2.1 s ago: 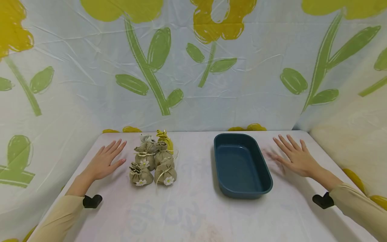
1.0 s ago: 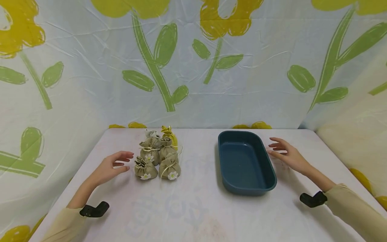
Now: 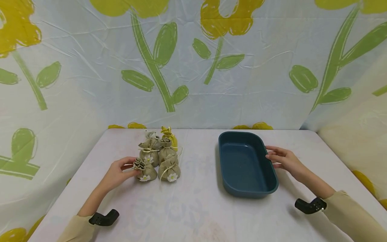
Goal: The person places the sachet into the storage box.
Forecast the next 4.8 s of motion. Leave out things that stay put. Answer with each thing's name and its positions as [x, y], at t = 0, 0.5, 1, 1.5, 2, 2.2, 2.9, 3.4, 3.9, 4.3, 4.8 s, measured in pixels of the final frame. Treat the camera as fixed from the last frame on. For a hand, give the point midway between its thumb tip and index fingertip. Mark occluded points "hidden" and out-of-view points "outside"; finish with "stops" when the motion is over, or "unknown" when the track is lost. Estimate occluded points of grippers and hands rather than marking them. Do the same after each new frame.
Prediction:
burlap sachet with white daisy: [146, 171] [147, 171] [147, 170] [147, 170] [147, 170] [146, 170] [144, 163] [150, 154] [156, 144] [166, 140] [186, 133]
left hand: [147, 167] [149, 167] [150, 166] [150, 167] [149, 165] [149, 165] [147, 157] [153, 149] [159, 139] [169, 134] [191, 126]

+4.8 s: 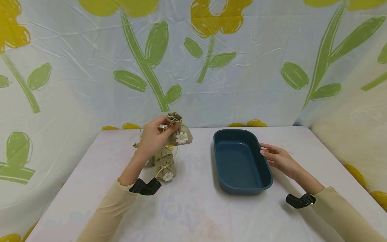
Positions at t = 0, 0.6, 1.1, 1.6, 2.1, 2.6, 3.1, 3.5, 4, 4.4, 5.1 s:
burlap sachet with white daisy: [180, 132] [205, 133] [224, 140] [232, 139] [237, 137] [241, 138] [239, 139] [241, 140] [244, 142] stops
left hand: [184, 125] [212, 126] [232, 132] [240, 132] [245, 130] [250, 131] [249, 133] [250, 135] [254, 137] [251, 136] [249, 134]

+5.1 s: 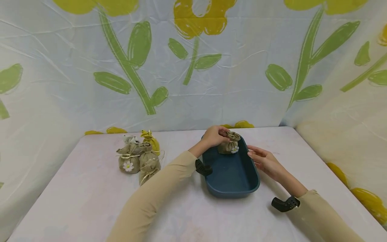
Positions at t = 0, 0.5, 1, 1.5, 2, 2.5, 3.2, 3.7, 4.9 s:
left hand: [236, 136] [232, 133] [225, 131] [212, 127] [195, 127] [178, 134] [163, 146] [159, 159] [157, 168]

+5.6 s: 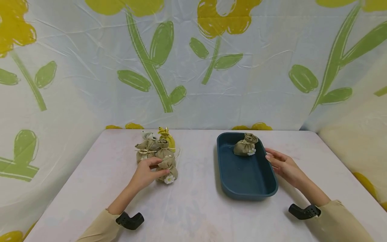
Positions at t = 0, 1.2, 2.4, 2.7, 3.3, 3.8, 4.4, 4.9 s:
burlap sachet with white daisy: [168, 172] [169, 172] [171, 172] [171, 171] [171, 169] [171, 170] [174, 169] [187, 164]
left hand: [173, 166] [175, 163] [177, 163] [178, 164] [179, 168] [178, 164] [180, 164] [192, 161]

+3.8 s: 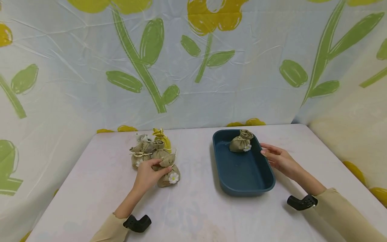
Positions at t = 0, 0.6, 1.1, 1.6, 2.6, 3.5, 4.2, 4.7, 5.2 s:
burlap sachet with white daisy: [168, 171] [171, 170] [184, 164] [201, 153] [234, 140] [228, 143] stops
left hand: [174, 165] [177, 165] [189, 161] [208, 151] [241, 138] [236, 139] [233, 139] [232, 135] [227, 133]

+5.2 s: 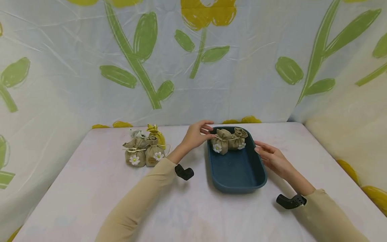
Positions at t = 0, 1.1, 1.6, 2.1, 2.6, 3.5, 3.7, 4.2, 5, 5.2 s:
burlap sachet with white daisy: [155, 154] [155, 154] [155, 154] [155, 154] [153, 152] [158, 157] [160, 159] stops
left hand: [221, 130] [176, 136] [160, 140] [158, 142] [159, 144] [164, 148] [167, 149] stops

